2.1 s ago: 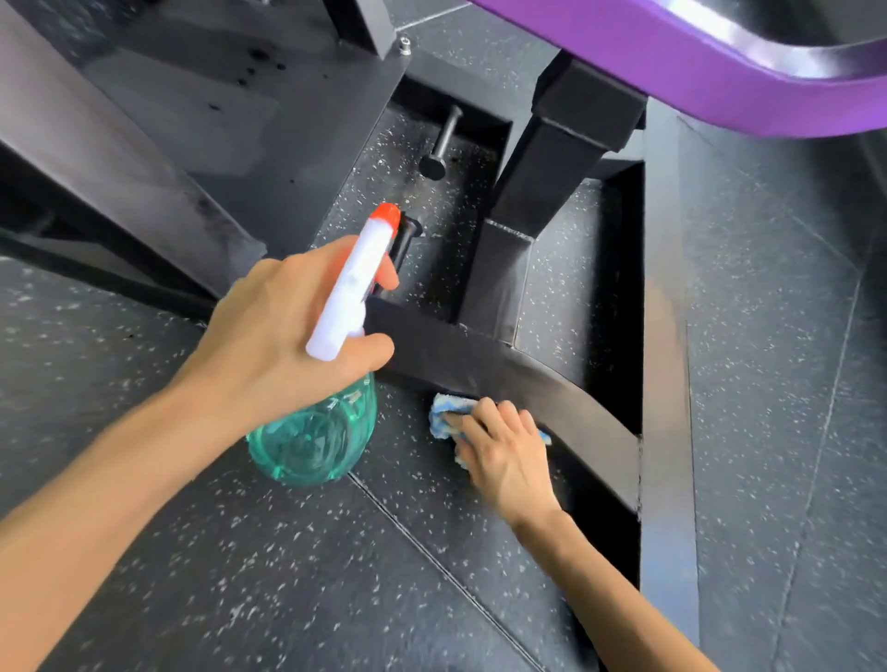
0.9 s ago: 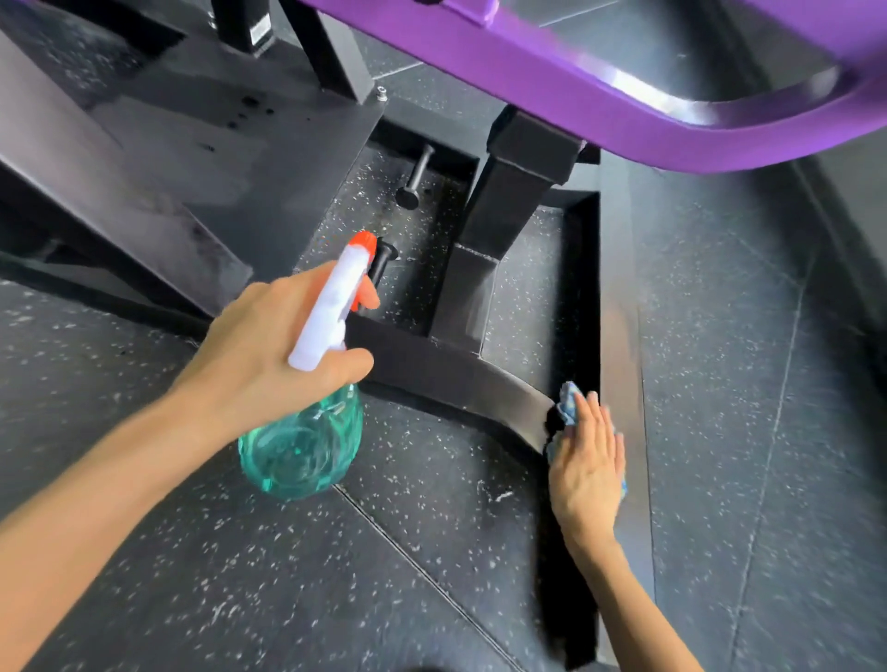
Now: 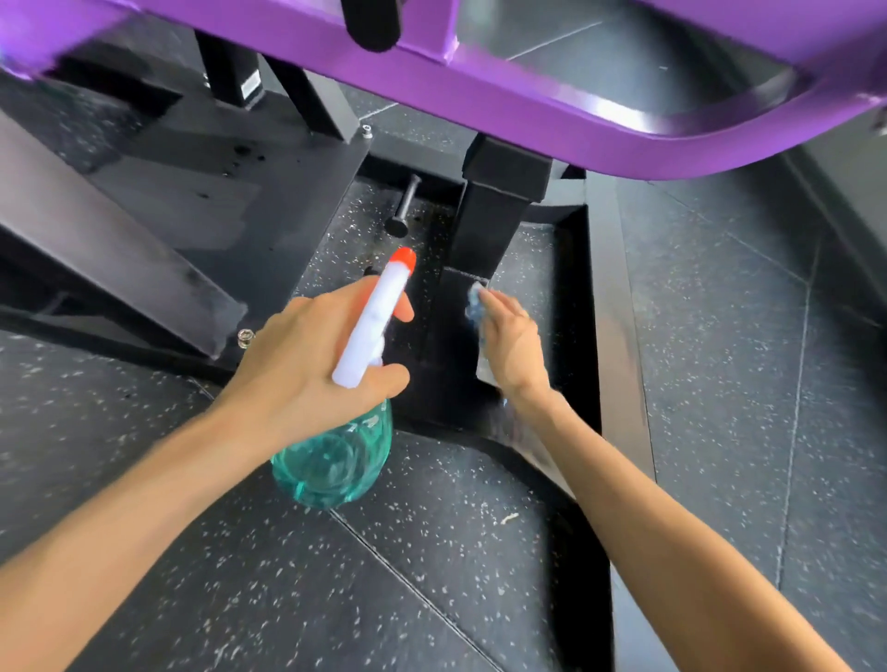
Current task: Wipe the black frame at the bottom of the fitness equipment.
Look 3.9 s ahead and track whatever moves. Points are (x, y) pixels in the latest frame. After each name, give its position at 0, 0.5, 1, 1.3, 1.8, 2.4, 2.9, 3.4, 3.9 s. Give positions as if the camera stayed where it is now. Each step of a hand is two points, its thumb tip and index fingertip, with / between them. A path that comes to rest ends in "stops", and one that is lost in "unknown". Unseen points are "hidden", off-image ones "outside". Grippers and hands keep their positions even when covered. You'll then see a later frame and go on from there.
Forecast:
green spray bottle with white and orange nozzle: (341, 424) (422, 274) (417, 268) (381, 265) (432, 245) (478, 144) (302, 84) outside outside
blue striped cleaning cloth: (477, 308) (648, 128) (540, 98) (649, 124) (602, 114) outside outside outside outside
left hand: (393, 364)/(407, 311) (494, 226)/(481, 197) (458, 199)/(450, 174) (428, 200)/(420, 170) (490, 168)/(484, 143) outside outside outside outside
right hand: (490, 302)/(483, 271) (609, 86)/(606, 100) (478, 50)/(487, 44) (608, 104)/(620, 97) (568, 129)/(576, 87) outside outside outside outside

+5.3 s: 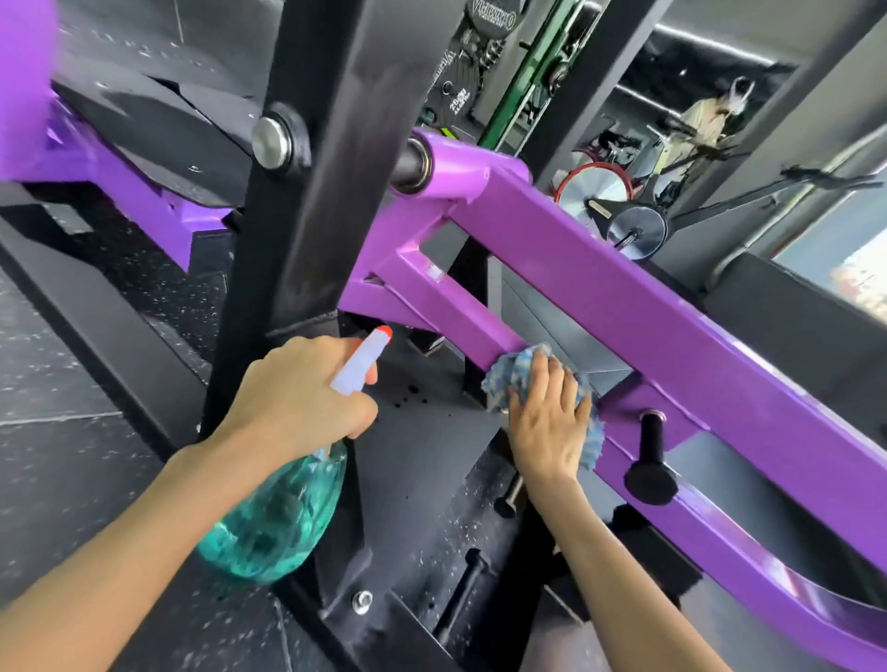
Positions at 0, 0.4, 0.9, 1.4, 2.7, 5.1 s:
green spray bottle with white and orange nozzle: (288, 490) (380, 483) (518, 504) (640, 547) (695, 536) outside
blue striped cleaning cloth: (541, 394) (574, 463) (660, 470) (821, 465) outside outside
left hand: (366, 413)/(370, 384) (450, 414)/(466, 370) (591, 450)/(597, 395) (743, 477)/(750, 428) (835, 475)/(835, 410) outside
right hand: (517, 397)/(548, 355) (591, 472)/(568, 447) (667, 472)/(633, 431) (847, 519)/(782, 451) outside outside

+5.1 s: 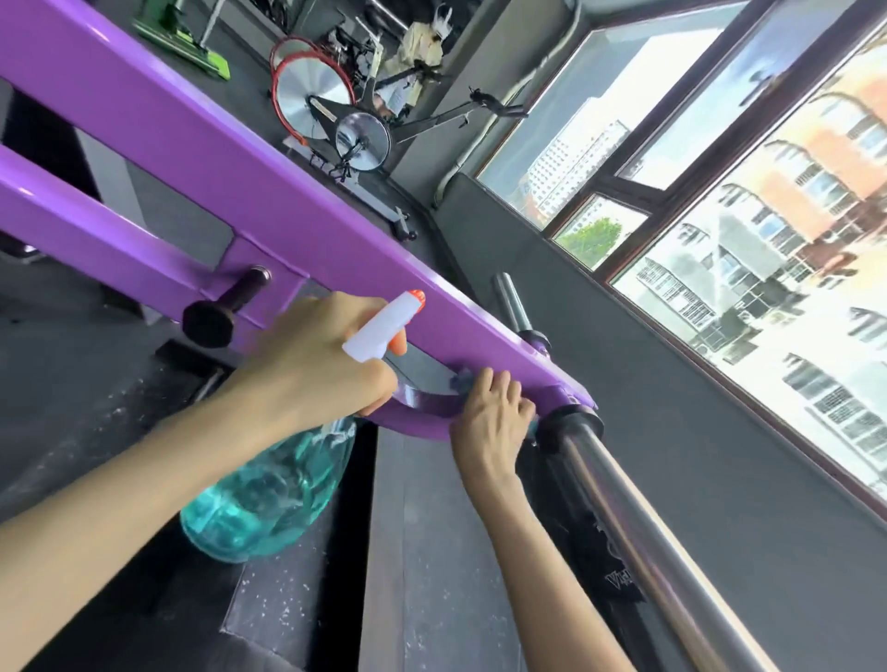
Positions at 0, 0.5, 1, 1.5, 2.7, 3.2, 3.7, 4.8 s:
green spray bottle with white and orange nozzle: (284, 466) (340, 525) (382, 484) (575, 348) (571, 338) (529, 309) (600, 253) (627, 486)
blue striped cleaning cloth: (468, 382) (551, 360) (568, 408) (566, 410) (503, 342) (456, 315) (440, 313) (568, 454)
left hand: (387, 382)/(399, 359) (427, 448)/(439, 410) (460, 422)/(472, 400) (599, 314)/(595, 300) (540, 306)/(509, 271) (491, 287)/(469, 251) (578, 238)/(541, 217) (610, 475)/(597, 503)
right hand: (504, 397)/(512, 376) (550, 364)/(542, 372) (539, 357)/(547, 352) (542, 363)/(554, 365) (483, 343)/(466, 287) (442, 319)/(412, 278) (447, 338)/(404, 267) (576, 455)/(581, 478)

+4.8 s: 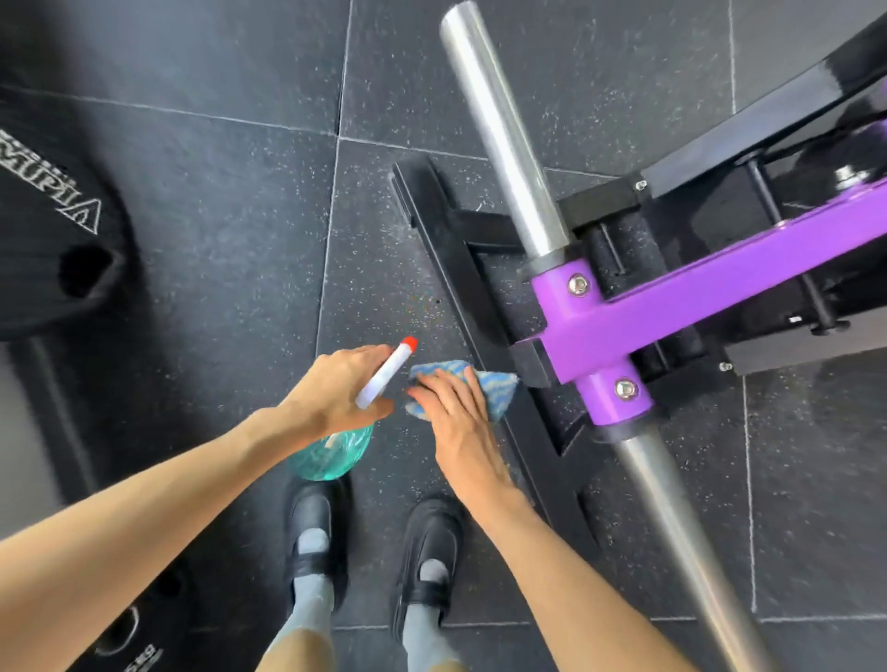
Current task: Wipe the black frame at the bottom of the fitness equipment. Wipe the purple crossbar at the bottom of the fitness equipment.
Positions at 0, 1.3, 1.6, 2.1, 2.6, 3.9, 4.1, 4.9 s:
green spray bottle with white and orange nozzle: (342, 432) (381, 299) (360, 276) (357, 276) (357, 276) (433, 378) (426, 380) (472, 376)
blue striped cleaning cloth: (462, 389) (461, 264) (432, 195) (440, 214) (454, 253) (540, 445) (520, 389) (520, 388)
left hand: (399, 395)/(405, 352) (398, 284)/(393, 260) (362, 254)/(355, 230) (359, 256)/(352, 228) (360, 255)/(354, 228) (485, 392)/(473, 383) (464, 396)/(476, 385) (507, 354)/(502, 356)
right hand: (447, 403)/(429, 378) (440, 269)/(453, 239) (410, 198)/(422, 165) (421, 216)/(434, 186) (438, 270)/(458, 242) (505, 441)/(547, 421) (484, 390)/(521, 367) (514, 396)/(523, 375)

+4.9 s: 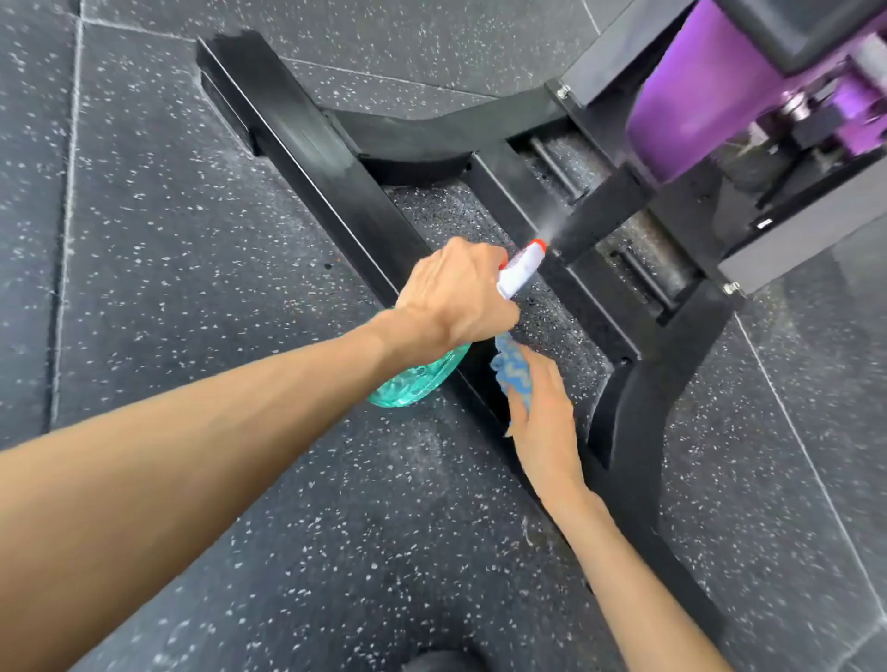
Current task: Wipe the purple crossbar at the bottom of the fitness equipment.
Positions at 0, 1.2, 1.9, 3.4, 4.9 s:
green spray bottle with white and orange nozzle: (432, 352) (247, 245) (246, 246) (240, 242) (247, 246)
blue striped cleaning cloth: (511, 369) (496, 184) (523, 211) (401, 143) (496, 184)
left hand: (489, 289)/(484, 288) (246, 195)/(236, 153) (242, 195)/(231, 152) (246, 195)/(234, 132) (243, 192)/(237, 145)
right hand: (505, 386)/(511, 344) (477, 166)/(499, 149) (487, 194)/(534, 171) (372, 122)/(376, 115) (478, 175)/(504, 153)

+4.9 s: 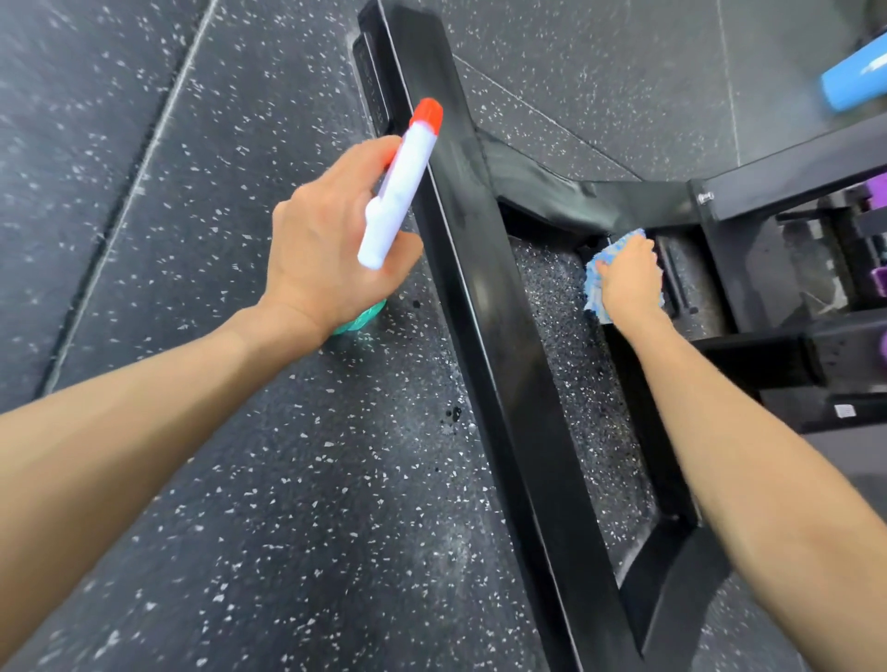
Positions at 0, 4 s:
green spray bottle with white and orange nozzle: (363, 280) (453, 517)
blue striped cleaning cloth: (617, 276) (743, 360)
left hand: (392, 222)/(401, 157) (500, 494)/(549, 432)
right hand: (603, 260)/(638, 247) (717, 390)/(712, 340)

